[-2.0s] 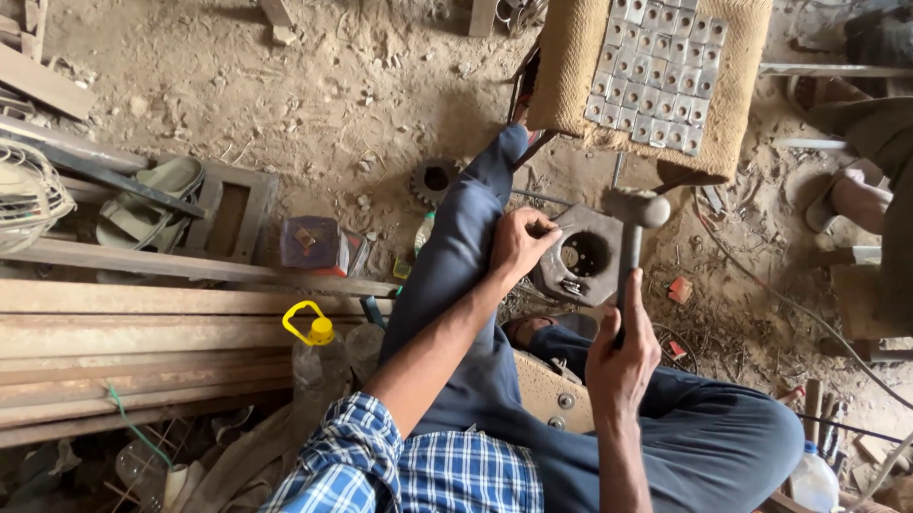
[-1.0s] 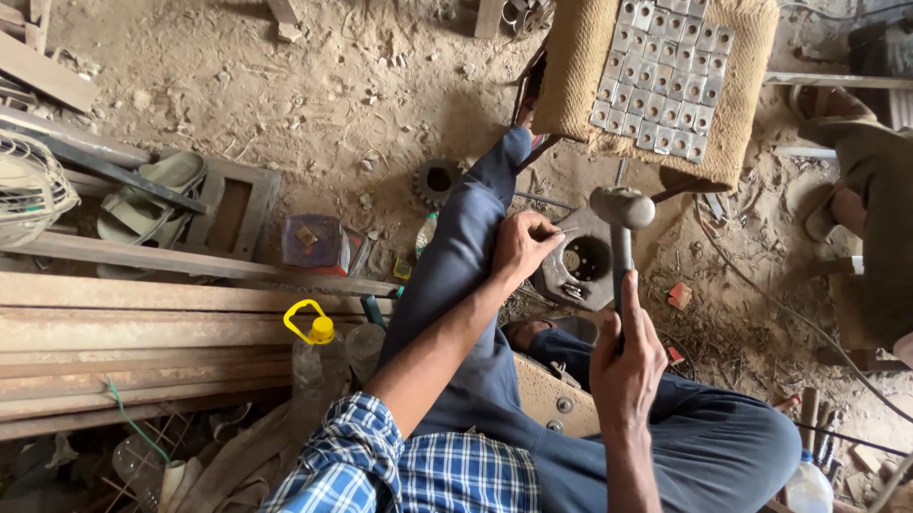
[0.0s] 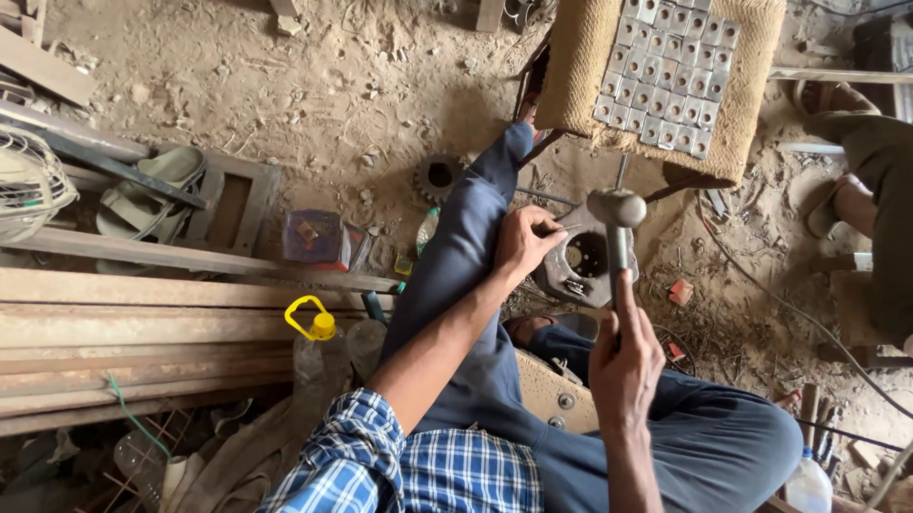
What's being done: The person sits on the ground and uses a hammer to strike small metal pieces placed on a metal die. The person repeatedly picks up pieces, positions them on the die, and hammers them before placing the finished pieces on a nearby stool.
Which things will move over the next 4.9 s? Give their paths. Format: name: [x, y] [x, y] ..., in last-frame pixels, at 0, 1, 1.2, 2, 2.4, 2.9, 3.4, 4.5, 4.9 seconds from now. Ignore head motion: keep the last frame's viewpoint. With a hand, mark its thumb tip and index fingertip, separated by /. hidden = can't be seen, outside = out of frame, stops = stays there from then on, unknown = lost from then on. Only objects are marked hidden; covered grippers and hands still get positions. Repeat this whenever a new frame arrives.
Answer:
ball-peen hammer: [619, 264] [607, 267] [591, 271] [621, 259] [631, 262] [639, 262] [619, 288] [611, 298] [610, 297]
right hand: [609, 310]/[627, 272] [604, 314]/[619, 276] [598, 315]/[604, 274] [613, 309]/[631, 270] [624, 313]/[643, 274] [624, 308]/[646, 276] [614, 332]/[634, 292] [605, 338]/[625, 299] [605, 338]/[623, 300]

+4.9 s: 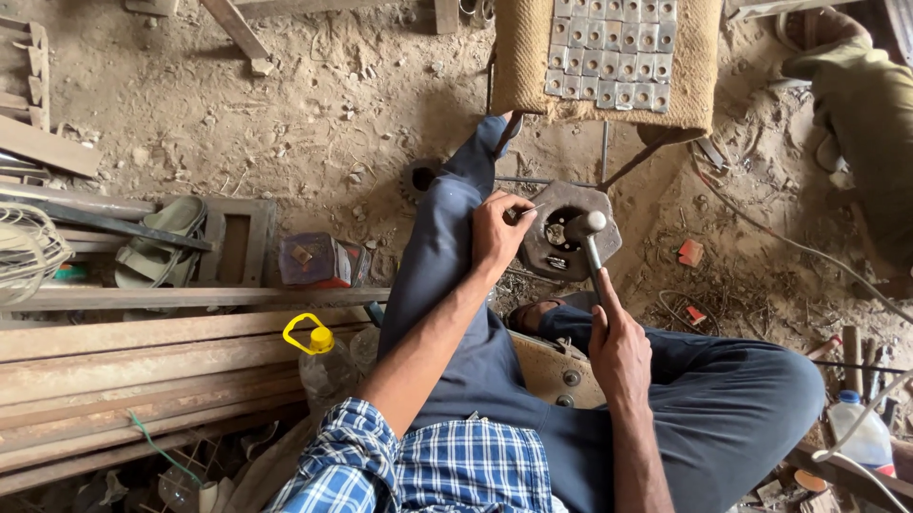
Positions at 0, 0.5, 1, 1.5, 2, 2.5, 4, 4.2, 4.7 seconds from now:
ball-peen hammer: [593, 266] [600, 242] [584, 227] [581, 225] [576, 229] [579, 226] [583, 255] [584, 267] [585, 268]
left hand: [535, 213]/[531, 209] [539, 210]/[531, 207] [542, 209]/[531, 205] [544, 205]/[534, 206] [541, 206]/[529, 208] [544, 207]/[535, 208] [532, 205]/[530, 202] [517, 200]/[528, 188] [521, 199]/[529, 191]
right hand: [596, 308]/[607, 267] [601, 288]/[612, 248] [593, 272]/[596, 230] [589, 273]/[591, 229] [582, 281]/[588, 239] [587, 278]/[593, 237] [587, 305]/[596, 261] [585, 311]/[594, 267] [586, 311]/[597, 269]

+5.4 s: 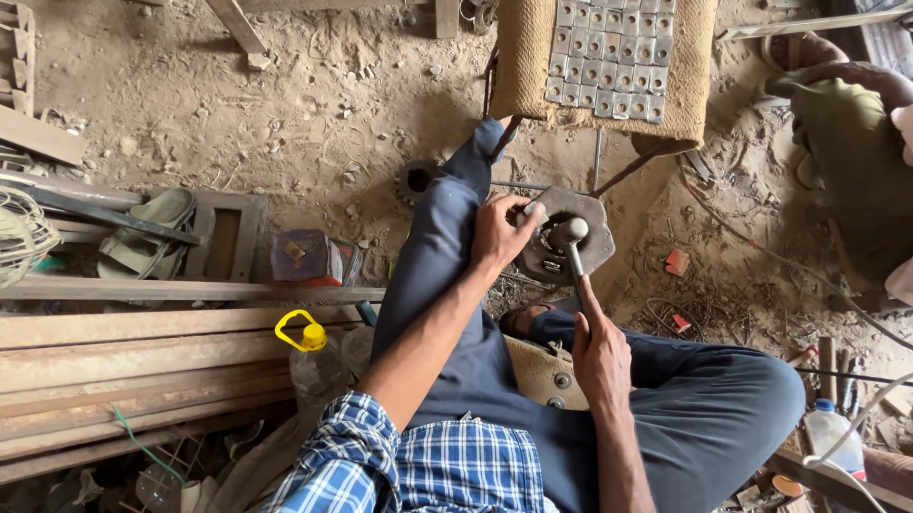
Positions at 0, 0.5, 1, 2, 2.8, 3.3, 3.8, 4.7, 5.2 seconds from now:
ball-peen hammer: [578, 271] [594, 236] [566, 240] [589, 277] [588, 274] hidden hidden [624, 282] [628, 293]
square metal plate with hole: [534, 208] [535, 215] [532, 210] [503, 191] outside outside outside outside outside
left hand: [540, 206]/[531, 204] [495, 179]/[522, 195] [527, 196]/[529, 200] [491, 188]/[502, 173] outside outside outside [499, 228]/[511, 224] [502, 230]/[514, 232]
right hand: [579, 315]/[589, 273] [591, 285]/[606, 247] [574, 285]/[580, 240] [582, 319]/[595, 274] [608, 326]/[622, 309] unknown

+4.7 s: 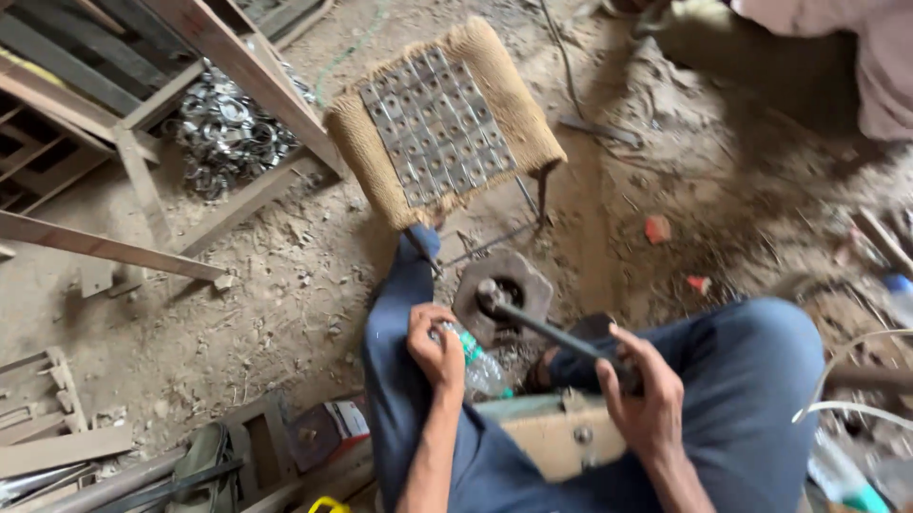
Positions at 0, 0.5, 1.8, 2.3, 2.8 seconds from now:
ball-peen hammer: [553, 332] [558, 346] [510, 325] [531, 314] [533, 316]
small metal pin: hidden hidden hidden [504, 333] [485, 314]
left hand: [444, 329]/[451, 320] [450, 326]/[461, 322] [510, 338]/[500, 317] [501, 328]/[496, 323] [474, 310]/[475, 312]
right hand: [603, 362]/[617, 328] [648, 385]/[651, 357] [518, 330]/[517, 283] [557, 352]/[544, 311] [555, 348]/[544, 310]

